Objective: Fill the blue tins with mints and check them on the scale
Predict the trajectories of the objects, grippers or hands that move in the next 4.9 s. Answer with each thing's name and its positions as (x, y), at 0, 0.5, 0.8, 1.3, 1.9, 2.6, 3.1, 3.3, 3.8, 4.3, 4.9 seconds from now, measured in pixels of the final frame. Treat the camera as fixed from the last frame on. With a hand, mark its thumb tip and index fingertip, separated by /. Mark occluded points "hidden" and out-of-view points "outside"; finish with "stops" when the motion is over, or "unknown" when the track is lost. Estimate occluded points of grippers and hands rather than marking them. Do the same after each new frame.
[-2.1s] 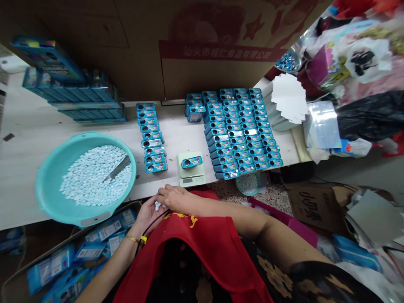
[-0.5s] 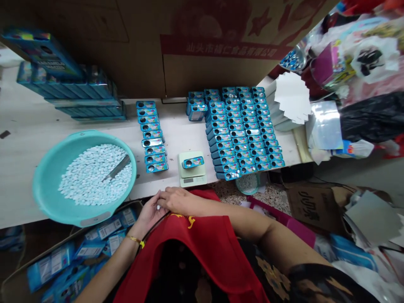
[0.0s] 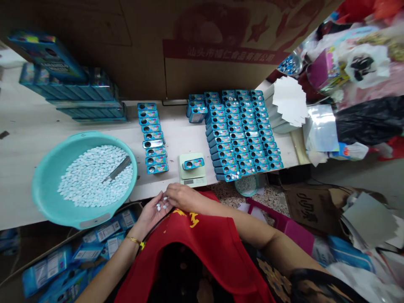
blue mint tin: (193, 163) (193, 163) (193, 163) (193, 164) (159, 180) (161, 179) (158, 173) (155, 170) stops
blue mint tin: (198, 114) (198, 114) (198, 114) (198, 114) (198, 114) (198, 114) (198, 114) (198, 114) (195, 114) (193, 114) (192, 132)
handful of white mints: (162, 205) (161, 205) (161, 204) (160, 203) hidden hidden hidden hidden hidden (151, 207) (150, 207)
left hand: (164, 193)/(167, 192) (164, 193)/(171, 189) (164, 193)/(171, 188) (163, 193)/(170, 187) (152, 191)/(152, 188) (154, 173)/(159, 183) (153, 169)/(157, 179) (150, 166)/(154, 175) (153, 174)/(156, 181) (153, 191)/(159, 189) (154, 192)/(158, 190)
right hand: (168, 199)/(165, 198) (191, 166)/(187, 163) (200, 162)/(195, 160) (203, 161)/(200, 155) (168, 183)/(163, 175) (139, 141)/(139, 123) (137, 138)/(137, 121) (134, 136)/(135, 118) (184, 118)/(184, 110) (196, 116)/(191, 112) (202, 131)/(197, 135)

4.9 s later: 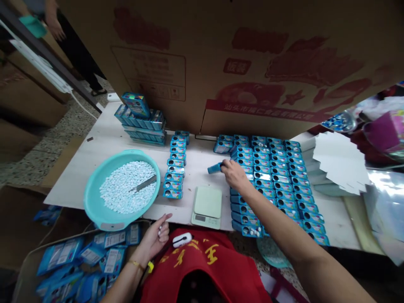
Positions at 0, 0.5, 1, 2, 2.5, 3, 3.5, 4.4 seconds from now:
blue mint tin: (217, 167) (210, 200) (213, 202) (212, 199) (201, 205) (212, 201) (216, 199) (214, 203)
handful of white mints: (160, 231) (162, 224) (161, 233) (180, 222) (190, 211) (198, 201) (186, 210) (172, 247)
left hand: (167, 215)/(171, 215) (169, 216)/(172, 213) (162, 226)/(166, 222) (180, 215)/(185, 213) (190, 194)/(196, 196) (198, 192)/(202, 190) (187, 203)/(190, 200) (178, 233)/(184, 227)
right hand: (226, 170)/(221, 172) (216, 204)/(213, 198) (228, 206)/(223, 202) (217, 206)/(217, 191) (211, 208)/(204, 198) (217, 205)/(207, 196) (217, 205)/(220, 195) (181, 244)/(178, 243)

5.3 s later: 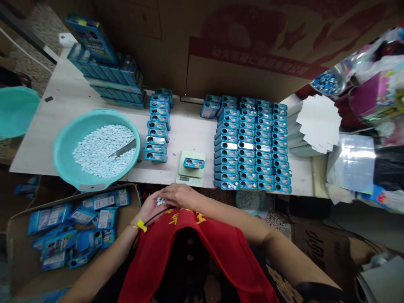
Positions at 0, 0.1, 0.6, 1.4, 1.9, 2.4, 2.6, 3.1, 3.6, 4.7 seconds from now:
blue mint tin: (194, 163) (194, 163) (193, 164) (180, 169) (186, 169) (193, 162) (192, 162) (192, 162) (190, 163) (191, 165)
handful of white mints: (161, 201) (163, 196) (166, 186) (171, 171) (170, 172) (156, 179) (149, 182) (148, 181) (165, 176) (170, 174)
left hand: (165, 191)/(166, 190) (165, 189)/(167, 187) (94, 156)/(95, 153) (169, 162)/(175, 161) (168, 164)/(173, 162) (154, 175)/(157, 170) (149, 179)/(151, 172) (145, 178)/(148, 171) (164, 170)/(168, 168) (169, 168)/(171, 166)
right hand: (166, 199)/(164, 197) (181, 185)/(180, 178) (197, 169)/(197, 161) (190, 175)/(183, 165) (194, 173)/(189, 163) (197, 169)/(201, 156) (214, 164)/(217, 155) (217, 165)/(218, 157) (195, 169)/(193, 159) (196, 172)/(194, 162)

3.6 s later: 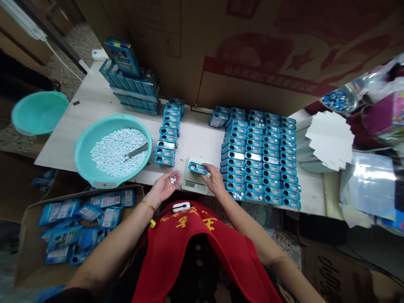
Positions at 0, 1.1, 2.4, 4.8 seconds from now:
blue mint tin: (198, 168) (198, 171) (199, 171) (164, 166)
handful of white mints: (173, 179) (178, 178) (158, 187) hidden
left hand: (173, 174)/(176, 171) (178, 172)/(180, 170) (159, 183)/(160, 178) (161, 198)/(164, 195)

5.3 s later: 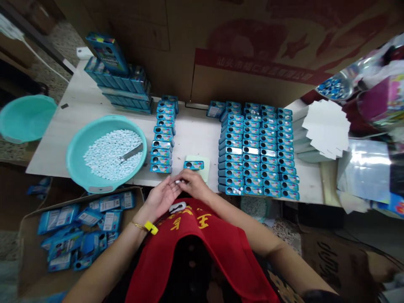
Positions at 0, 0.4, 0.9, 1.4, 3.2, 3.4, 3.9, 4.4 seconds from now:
blue mint tin: (194, 165) (194, 165) (194, 165) (188, 167) (161, 169) stops
handful of white mints: hidden hidden hidden hidden hidden (160, 192) (163, 195) (168, 187)
right hand: (180, 182)/(174, 181) (188, 166)/(184, 165) (190, 171)/(184, 170) (199, 177)/(191, 170) (158, 190)/(154, 180) (166, 191)/(162, 182) (168, 196)/(166, 196) (191, 167)/(186, 164)

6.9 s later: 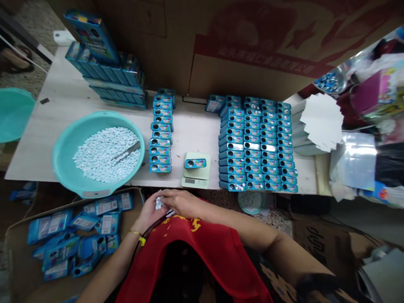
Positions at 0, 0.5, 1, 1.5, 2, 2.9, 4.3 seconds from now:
blue mint tin: (195, 162) (195, 162) (196, 163) (185, 168) (195, 165) (199, 165) (179, 101)
blue mint tin: (215, 104) (215, 104) (215, 104) (215, 104) (215, 104) (215, 104) (207, 112)
handful of white mints: (158, 203) (155, 202) (163, 196) (165, 183) (169, 177) (150, 189) hidden
left hand: (164, 194)/(164, 193) (157, 195)/(160, 192) (163, 188)/(167, 188) (167, 173)/(169, 174) (170, 167)/(172, 170) (150, 181)/(153, 180) unknown
right hand: (168, 207)/(158, 206) (203, 171)/(203, 154) (190, 177)/(185, 171) (190, 174)/(185, 161) (197, 172)/(194, 160) (203, 172)/(205, 153) (212, 113)/(209, 108)

